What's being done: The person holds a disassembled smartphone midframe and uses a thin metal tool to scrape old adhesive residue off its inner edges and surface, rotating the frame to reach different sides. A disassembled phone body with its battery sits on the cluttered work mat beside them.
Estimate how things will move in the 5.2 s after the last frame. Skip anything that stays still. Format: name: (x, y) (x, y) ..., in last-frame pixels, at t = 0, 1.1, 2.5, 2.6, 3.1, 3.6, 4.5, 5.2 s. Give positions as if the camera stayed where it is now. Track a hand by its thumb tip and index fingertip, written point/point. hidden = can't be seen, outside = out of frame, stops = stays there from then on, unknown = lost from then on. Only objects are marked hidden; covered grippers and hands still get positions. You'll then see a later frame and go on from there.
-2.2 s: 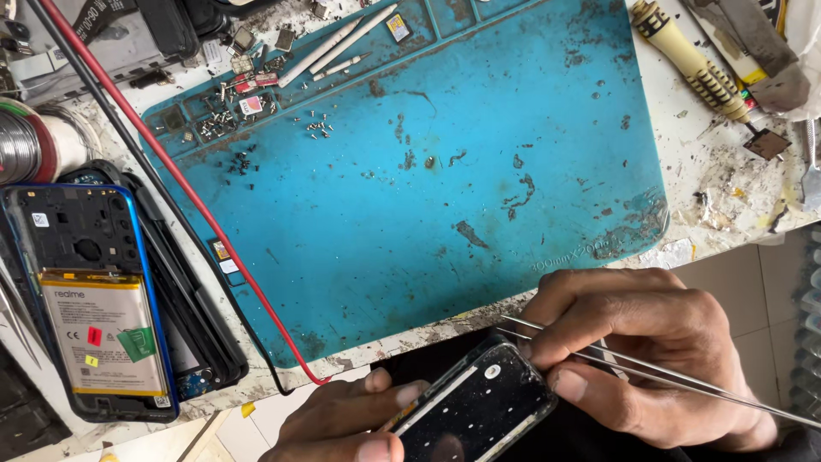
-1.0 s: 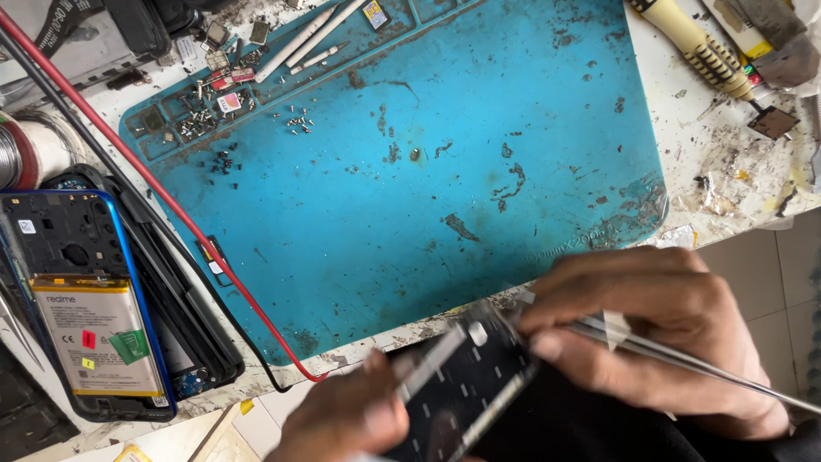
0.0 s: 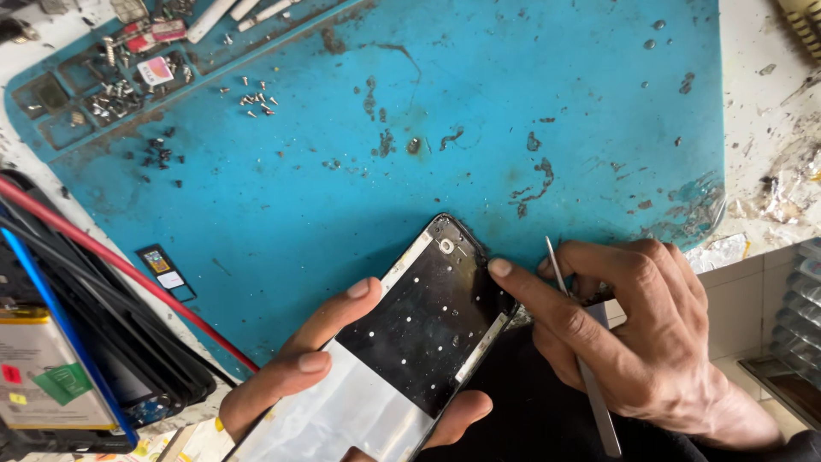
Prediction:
black and silver smartphone midframe: (385, 376) (391, 379) (391, 380) (392, 379) (392, 380) (390, 379) (405, 379) (403, 379)
long metal tweezers: (584, 353) (642, 363) (624, 359) (624, 358) (612, 351) (628, 347) stops
left hand: (366, 398)/(376, 294) (382, 427)/(391, 309) (483, 435)/(437, 309) (491, 436)/(440, 303) (491, 425)/(440, 297) (374, 387)/(404, 288) (355, 358)/(412, 290) (414, 417)/(398, 304)
right hand: (564, 310)/(511, 270) (546, 306)/(575, 286) (525, 305)/(538, 282) (522, 303)/(539, 280) (512, 298)/(526, 271) (514, 281)/(530, 271) (514, 270)/(539, 261) (515, 278)/(546, 270)

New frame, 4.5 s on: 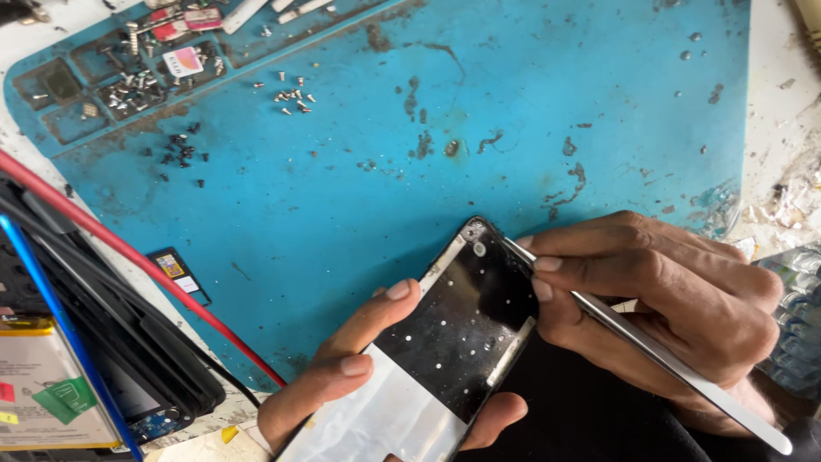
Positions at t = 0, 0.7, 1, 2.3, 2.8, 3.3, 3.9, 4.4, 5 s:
black and silver smartphone midframe: (418, 380) (420, 380) (421, 376) (415, 373) (422, 418) (427, 397) (535, 432) (552, 410) (542, 395)
long metal tweezers: (648, 345) (646, 345) (645, 342) (676, 299) outside (817, 399) outside outside outside
left hand: (370, 360)/(421, 290) (433, 418)/(412, 305) (410, 415)/(402, 303) (444, 417)/(378, 341) outside/(454, 333) (361, 362)/(436, 357) outside/(531, 280) outside/(516, 252) outside/(535, 257)
right hand: (532, 271)/(561, 262) (533, 278)/(565, 271) (515, 263)/(542, 254) (513, 243)/(540, 229) (699, 187)/(691, 149) (820, 232)/outside (723, 428)/(762, 411) outside (677, 429)/outside

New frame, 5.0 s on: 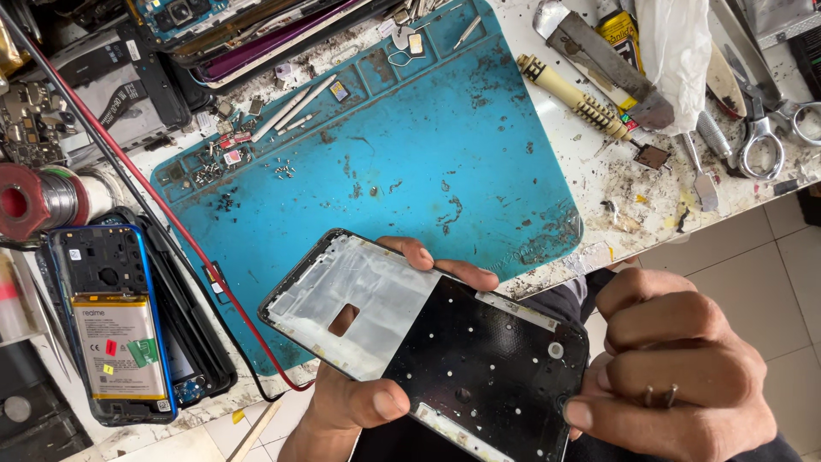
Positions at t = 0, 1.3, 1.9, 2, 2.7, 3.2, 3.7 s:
black and silver smartphone midframe: (418, 340) (331, 397) (327, 370) (345, 374) (387, 391) (344, 391) (328, 383)
long metal tweezers: (658, 404) (619, 323) (573, 347) (568, 349) (531, 343) (540, 324) (514, 289)
left hand: (406, 395)/(424, 255) (275, 392)/(348, 312) (328, 363)/(366, 294) (320, 360)/(376, 319) (328, 395)/(394, 358) outside/(319, 363) (318, 342)/(377, 300)
right hand: (546, 386)/(581, 405) (568, 278)/(589, 263) (498, 323)/(500, 294) (496, 324)/(500, 294) (467, 320)/(468, 292) (469, 312)/(471, 292) (437, 305)/(440, 295)

